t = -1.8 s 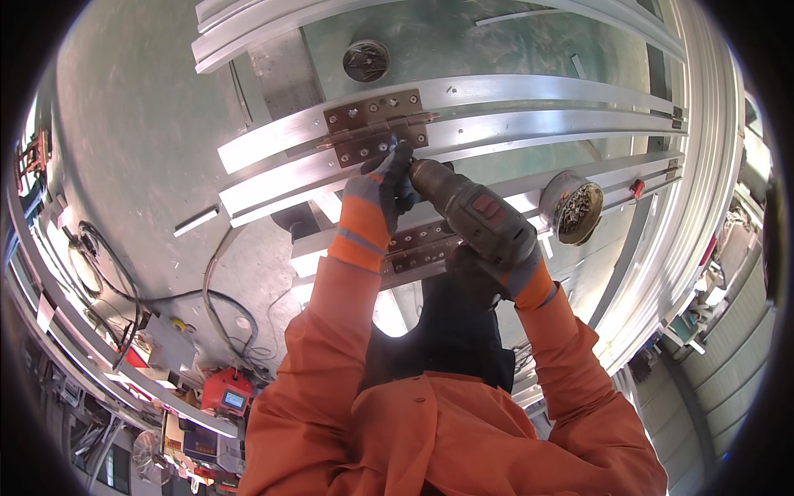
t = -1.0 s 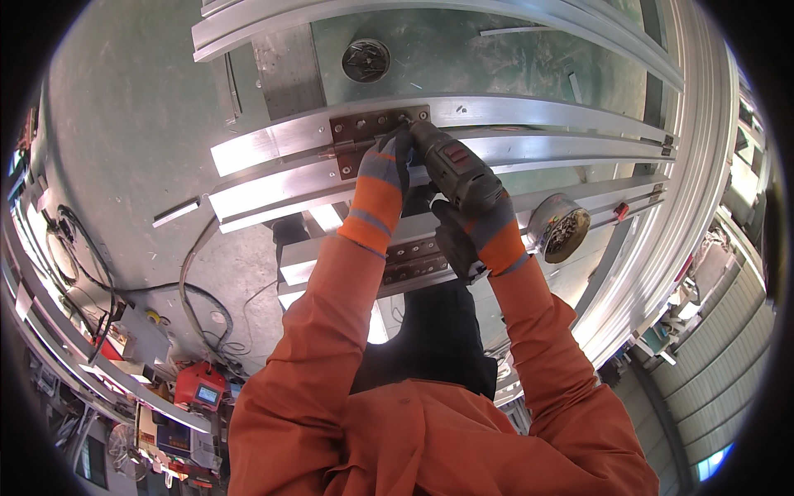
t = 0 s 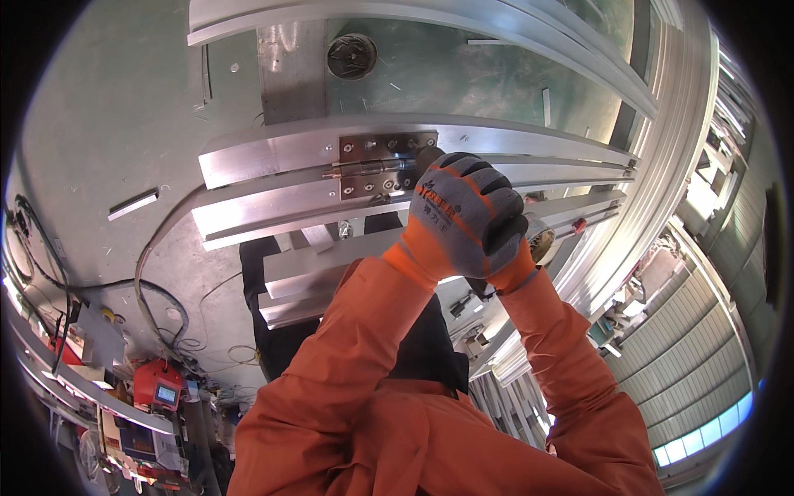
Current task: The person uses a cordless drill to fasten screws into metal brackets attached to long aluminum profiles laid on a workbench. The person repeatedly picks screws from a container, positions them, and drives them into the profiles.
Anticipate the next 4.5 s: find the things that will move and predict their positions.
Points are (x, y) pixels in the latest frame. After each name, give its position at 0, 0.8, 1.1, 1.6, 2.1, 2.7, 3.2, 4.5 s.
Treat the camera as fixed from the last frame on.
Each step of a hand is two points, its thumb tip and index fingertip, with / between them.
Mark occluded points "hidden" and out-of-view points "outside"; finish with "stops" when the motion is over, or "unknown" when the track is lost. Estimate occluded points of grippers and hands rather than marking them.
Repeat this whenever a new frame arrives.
dark gray cordless drill: (478, 211) (474, 203) (475, 187) (431, 157) (407, 178) (425, 142) (427, 145) (414, 153)
left hand: (515, 228)/(509, 210) (505, 227)/(508, 200) (495, 207)/(500, 179) (464, 166)/(439, 145) (427, 187)/(415, 169) (429, 137)/(411, 130) (428, 139)/(412, 133) (427, 155)/(416, 144)
right hand: (453, 238)/(453, 207) (462, 241)/(459, 210) (448, 218)/(448, 196) (407, 200)/(414, 175) (396, 211)/(398, 196) (439, 185)/(428, 165) (449, 186)/(439, 171) (423, 189)/(418, 174)

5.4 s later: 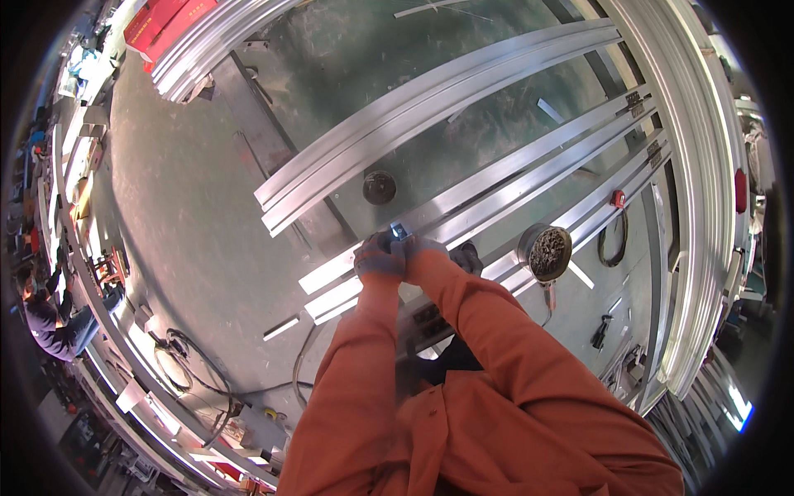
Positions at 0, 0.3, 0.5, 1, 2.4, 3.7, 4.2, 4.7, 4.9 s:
dark gray cordless drill: (387, 244) (388, 245) (388, 242) (386, 246) (394, 238) (466, 297) (457, 291) (453, 293) (450, 290)
left hand: (393, 245)/(391, 239) (393, 244)/(392, 239) (393, 241)/(391, 236) (388, 244)/(389, 239) (398, 233)/(392, 232) (385, 270)/(383, 261) (373, 273)/(368, 268) (383, 275)/(379, 267) (384, 287)/(385, 282)
right hand: (398, 256)/(405, 253) (399, 256)/(408, 252) (398, 265)/(406, 250) (391, 257)/(404, 252) (406, 256)/(410, 243) (460, 318)/(465, 306) (450, 316)/(453, 298) (446, 321)/(446, 301) (446, 315)/(441, 303)

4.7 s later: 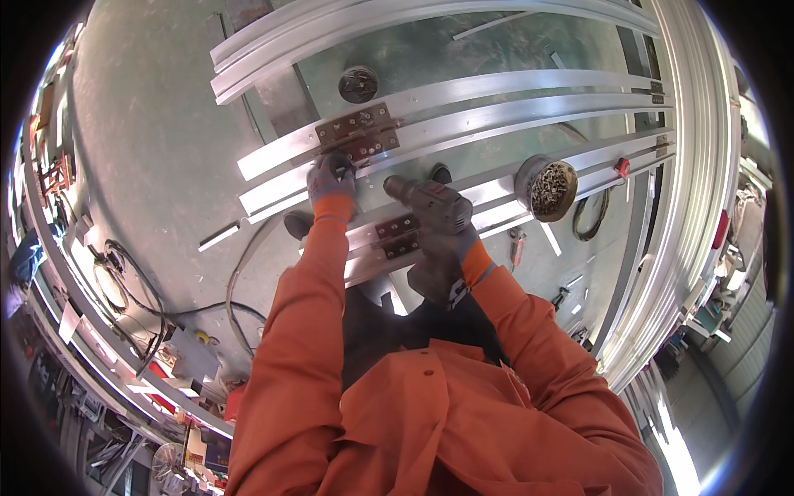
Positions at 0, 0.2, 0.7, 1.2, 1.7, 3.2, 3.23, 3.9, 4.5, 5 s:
dark gray cordless drill: (433, 205) (431, 197) (417, 197) (417, 193) (410, 186) (408, 133) (410, 129) (416, 113) (373, 152) (350, 125)
small metal screw: hidden hidden (357, 185) (357, 181) (360, 151) hidden hidden hidden hidden hidden
left hand: (346, 168)/(342, 158) (345, 181)/(347, 175) (347, 184)/(352, 179) (352, 178)/(355, 175) (355, 161)/(357, 146) (403, 125)/(395, 117) (404, 122)/(395, 116) (390, 96)/(385, 100) (362, 161)/(349, 143) (349, 122)/(345, 112)
right hand: (418, 238)/(421, 214) (421, 228)/(416, 213) (412, 224)/(405, 217) (412, 222)/(406, 209) (398, 208)/(395, 186) (397, 141)/(397, 128) (401, 137)/(401, 125) (419, 150)/(408, 125) (396, 197)/(391, 176) (363, 156)/(374, 143)

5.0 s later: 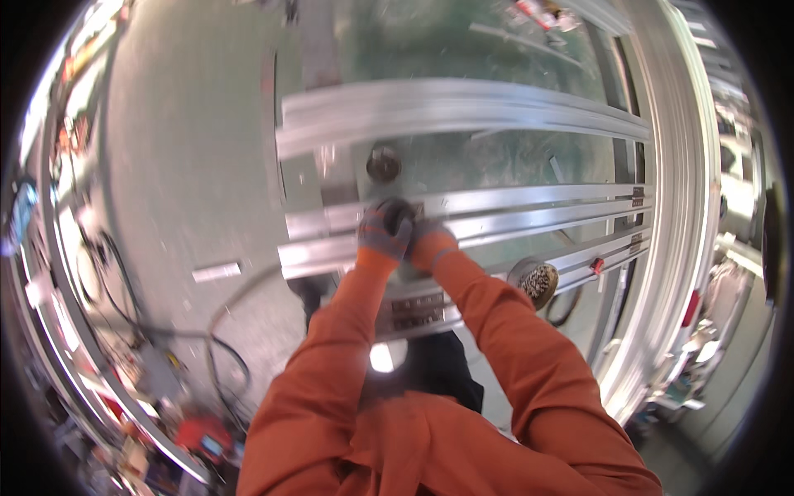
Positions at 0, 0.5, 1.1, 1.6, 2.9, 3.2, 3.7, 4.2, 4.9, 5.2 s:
dark gray cordless drill: (399, 217) (387, 215) (380, 218) (380, 220) (375, 217) (375, 219) (377, 217) (371, 213) (373, 213) (379, 216)
left hand: (407, 218)/(403, 207) (388, 209)/(381, 207) (381, 212)/(377, 209) (384, 214)/(382, 209) (380, 211)/(376, 207) (378, 212)/(375, 208) (380, 212)/(377, 208) (378, 208)/(374, 206) (385, 208)/(381, 204) (386, 211)/(383, 208)
right hand: (402, 244)/(410, 233) (385, 231)/(389, 223) (377, 233)/(383, 230) (378, 238)/(386, 235) (376, 237)/(385, 231) (374, 236)/(383, 232) (379, 236)/(388, 234) (377, 233)/(383, 228) (375, 234)/(383, 229) (377, 240)/(383, 232)

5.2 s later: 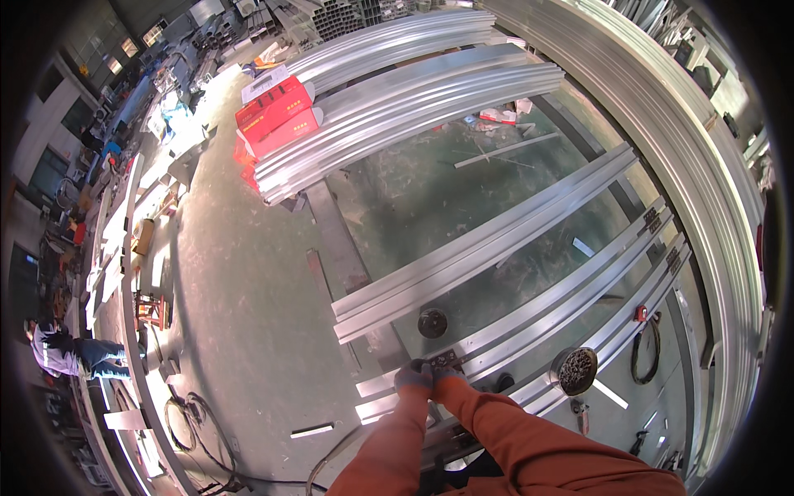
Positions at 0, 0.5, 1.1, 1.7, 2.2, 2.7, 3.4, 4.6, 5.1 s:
dark gray cordless drill: (422, 368) (418, 365) (420, 369) (420, 370) (421, 366) (419, 366) (428, 358) (586, 485) outside
left hand: (425, 363)/(424, 361) (423, 360)/(421, 359) (422, 367)/(421, 364) (422, 365)/(420, 363) (420, 363)/(420, 362) (421, 363)/(419, 363) (433, 353)/(428, 356) (423, 378)/(408, 384) (435, 430)/(432, 426)
right hand: (423, 386)/(429, 379) (422, 381)/(428, 374) (425, 383)/(429, 375) (427, 390)/(430, 380) (429, 388)/(433, 380) (428, 383)/(434, 377) (430, 380)/(434, 368) outside/(572, 495) outside

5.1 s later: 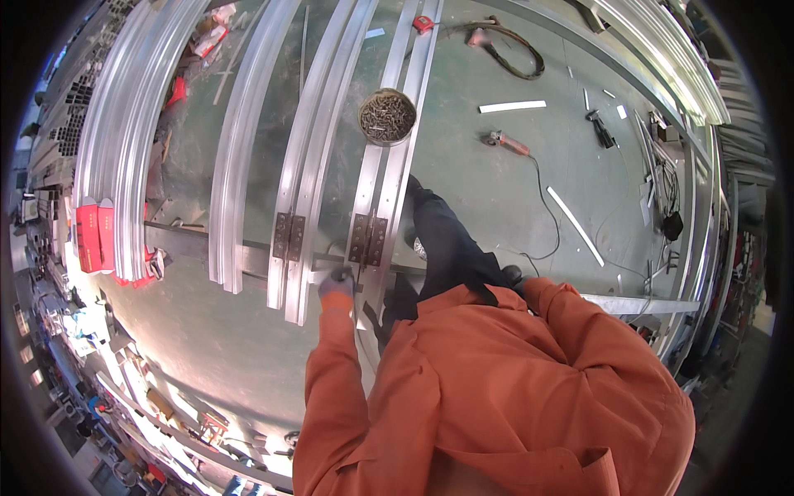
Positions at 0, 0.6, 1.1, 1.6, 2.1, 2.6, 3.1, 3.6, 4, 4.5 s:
dark gray cordless drill: (512, 277) (538, 217) (562, 191) (585, 195) (596, 150) (587, 131) (593, 84) (594, 47) (576, 25) outside
round metal tin of screws: (387, 118) (387, 118) (387, 118) (387, 118) (381, 130) (366, 113) (392, 9) (410, 10) stops
left hand: (345, 278)/(343, 277) (375, 371)/(379, 375) (372, 266)/(370, 268) (373, 173)/(390, 191) (391, 169)/(398, 174) (366, 160)/(374, 163) (394, 44)/(398, 45) (420, 43)/(423, 46) (451, 64)/(448, 67) outside
right hand: (516, 292)/(519, 295) (532, 232)/(535, 234) (567, 208)/(568, 210) (576, 193)/(576, 195) (589, 160)/(584, 155) (581, 146)/(580, 146) (586, 92)/(584, 92) (592, 55)/(593, 55) (580, 32)/(582, 35) outside

